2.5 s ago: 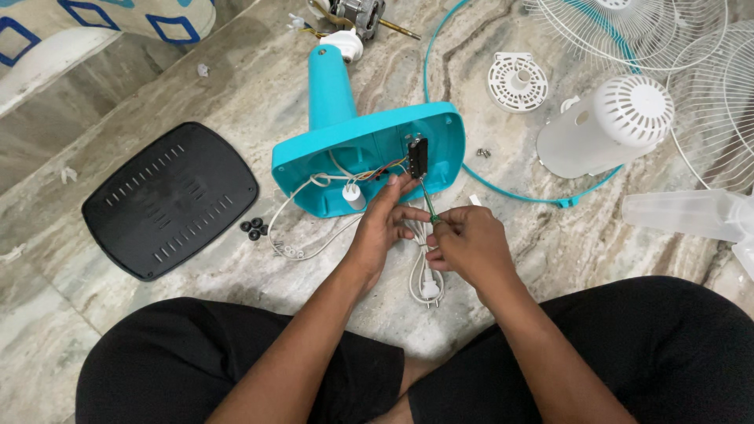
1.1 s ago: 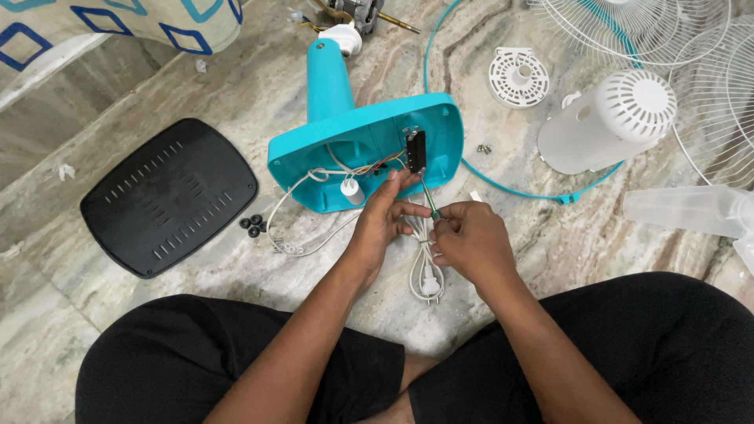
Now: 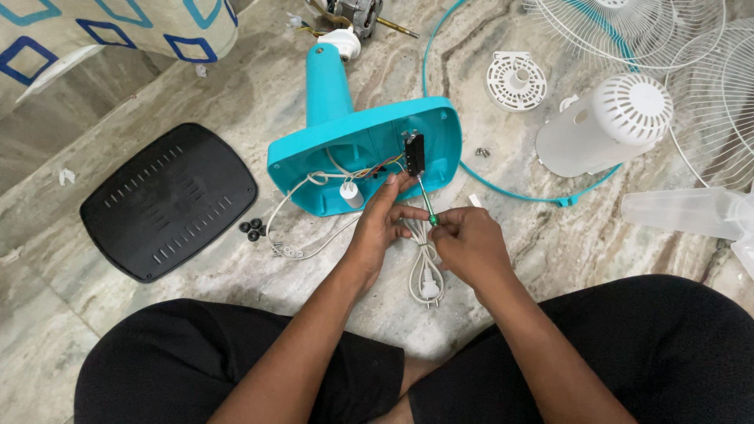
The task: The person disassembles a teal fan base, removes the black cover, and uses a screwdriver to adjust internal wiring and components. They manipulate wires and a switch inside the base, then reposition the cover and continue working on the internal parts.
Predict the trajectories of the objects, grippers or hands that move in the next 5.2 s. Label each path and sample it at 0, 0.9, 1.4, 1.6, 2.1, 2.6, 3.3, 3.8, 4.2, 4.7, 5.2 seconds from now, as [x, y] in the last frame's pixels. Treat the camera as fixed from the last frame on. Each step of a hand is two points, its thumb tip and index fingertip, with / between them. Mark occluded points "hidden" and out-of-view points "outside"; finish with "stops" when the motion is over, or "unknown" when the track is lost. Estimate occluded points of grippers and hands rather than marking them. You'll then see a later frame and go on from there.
right hand: [436, 233]/[434, 227] [437, 234]/[433, 224] [428, 233]/[438, 219] [424, 235]/[437, 218] [441, 234]/[437, 220] [435, 228]/[429, 225] [431, 220]/[435, 220] [426, 231]/[438, 219] [436, 223]/[430, 223] [431, 227]/[439, 212] [438, 232]/[439, 218]

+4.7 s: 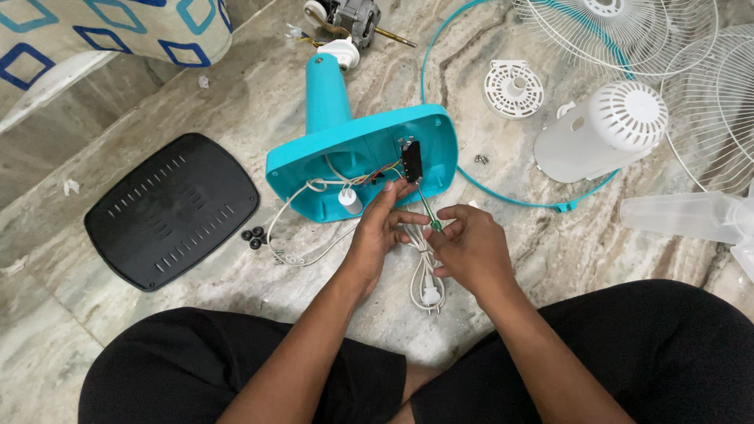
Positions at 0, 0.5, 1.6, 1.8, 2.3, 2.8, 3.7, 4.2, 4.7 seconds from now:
green-handled screwdriver: [435, 224] [436, 224] [438, 222] [436, 222] [435, 226] [432, 222] [440, 220] [462, 213] [466, 206]
left hand: [386, 184]/[409, 179] [386, 185]/[409, 180] [388, 187]/[408, 180] [391, 189]/[410, 182] [392, 188]/[410, 180] [390, 187]/[410, 179] [390, 188]/[411, 179] [390, 187]/[413, 180] [397, 190]/[420, 190]
right hand: [429, 235]/[437, 220] [436, 239]/[438, 225] [433, 234]/[439, 222] [432, 233]/[442, 224] [434, 239]/[440, 228] [436, 229]/[436, 228] [434, 234]/[445, 215] [452, 217]/[462, 203] [436, 205]/[434, 205]

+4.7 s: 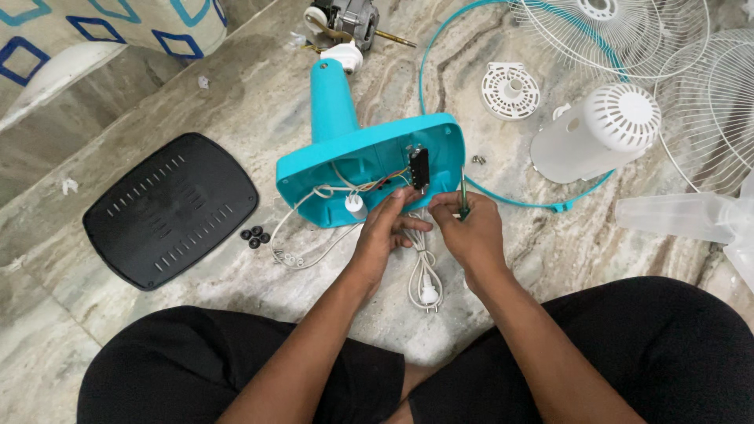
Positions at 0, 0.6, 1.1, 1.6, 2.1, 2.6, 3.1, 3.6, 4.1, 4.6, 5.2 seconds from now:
teal fan base: [368, 161] [377, 167] [377, 168] [380, 167] [378, 169] [381, 168] [380, 166] [378, 167] [379, 166] [375, 165] [383, 161]
green-handled screwdriver: [464, 206] [462, 201] [463, 199] [450, 202] [438, 207] [432, 210] [421, 215] [419, 215] [421, 215] [415, 213] [436, 216]
left hand: [397, 191]/[419, 190] [402, 192]/[426, 193] [404, 190]/[427, 190] [415, 207]/[420, 210] [343, 265]/[335, 264] [265, 249]/[267, 246] [279, 208]/[279, 200] [276, 198]/[276, 190] [276, 197]/[275, 189] [265, 178]/[262, 168] [405, 198]/[403, 189]
right hand: [435, 205]/[433, 205] [435, 201]/[434, 202] [436, 200]/[442, 203] [421, 210]/[428, 206] [411, 218]/[410, 212] [409, 223]/[408, 217] [402, 229]/[402, 223] [401, 227]/[397, 223] [404, 226]/[399, 223] [402, 219]/[404, 216] [433, 233]/[436, 225]

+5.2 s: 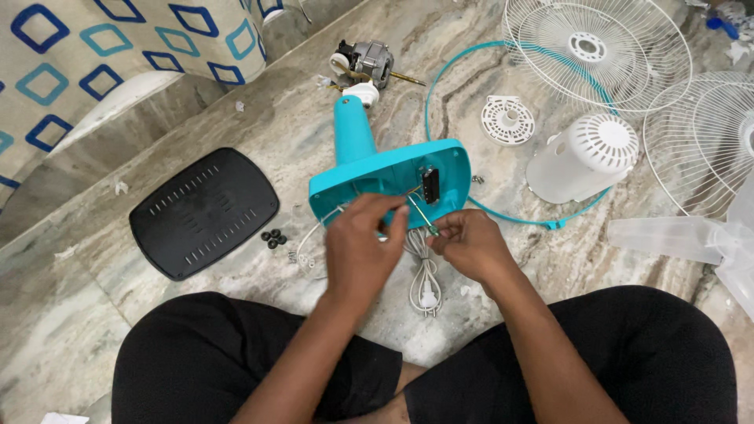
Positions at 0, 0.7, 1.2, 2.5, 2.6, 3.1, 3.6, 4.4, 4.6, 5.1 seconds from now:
green-handled screwdriver: [432, 228] [449, 219] [443, 221] [444, 216] [444, 215] [442, 215] [445, 217] [441, 214] [442, 215] [451, 205]
left hand: [404, 207]/[402, 199] [420, 207]/[427, 166] [419, 206]/[427, 165] [415, 205]/[427, 164] [415, 205]/[427, 164] [415, 207]/[428, 163] stops
right hand: [429, 244]/[432, 237] [445, 230]/[441, 234] [441, 229]/[432, 238] [443, 223]/[432, 228] [444, 221]/[433, 227] [441, 219]/[429, 226] [443, 218]/[431, 226] [436, 222]/[430, 223] [433, 220]/[431, 222] [452, 196]/[441, 219]

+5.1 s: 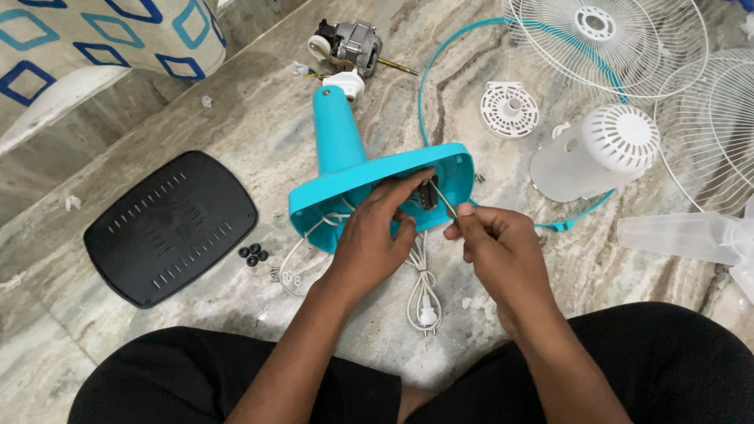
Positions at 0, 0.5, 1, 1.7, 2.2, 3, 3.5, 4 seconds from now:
right hand: [458, 208]/[444, 233] [452, 224]/[449, 204] [444, 222]/[457, 207] [462, 223]/[455, 195] [443, 224]/[468, 181] [454, 217]/[444, 212] [454, 216]/[449, 208] [445, 218]/[447, 208]

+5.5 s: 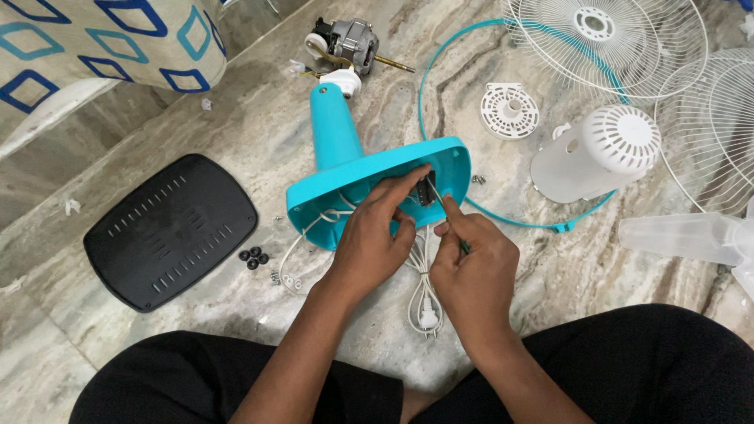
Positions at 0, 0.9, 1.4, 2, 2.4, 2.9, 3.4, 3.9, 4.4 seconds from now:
right hand: [455, 234]/[443, 199] [442, 216]/[452, 198] [440, 217]/[448, 199] [451, 214]/[445, 197] [445, 221]/[443, 196] [460, 214]/[455, 193] [443, 216]/[449, 199] [454, 205]/[457, 197] [452, 209]/[452, 200]

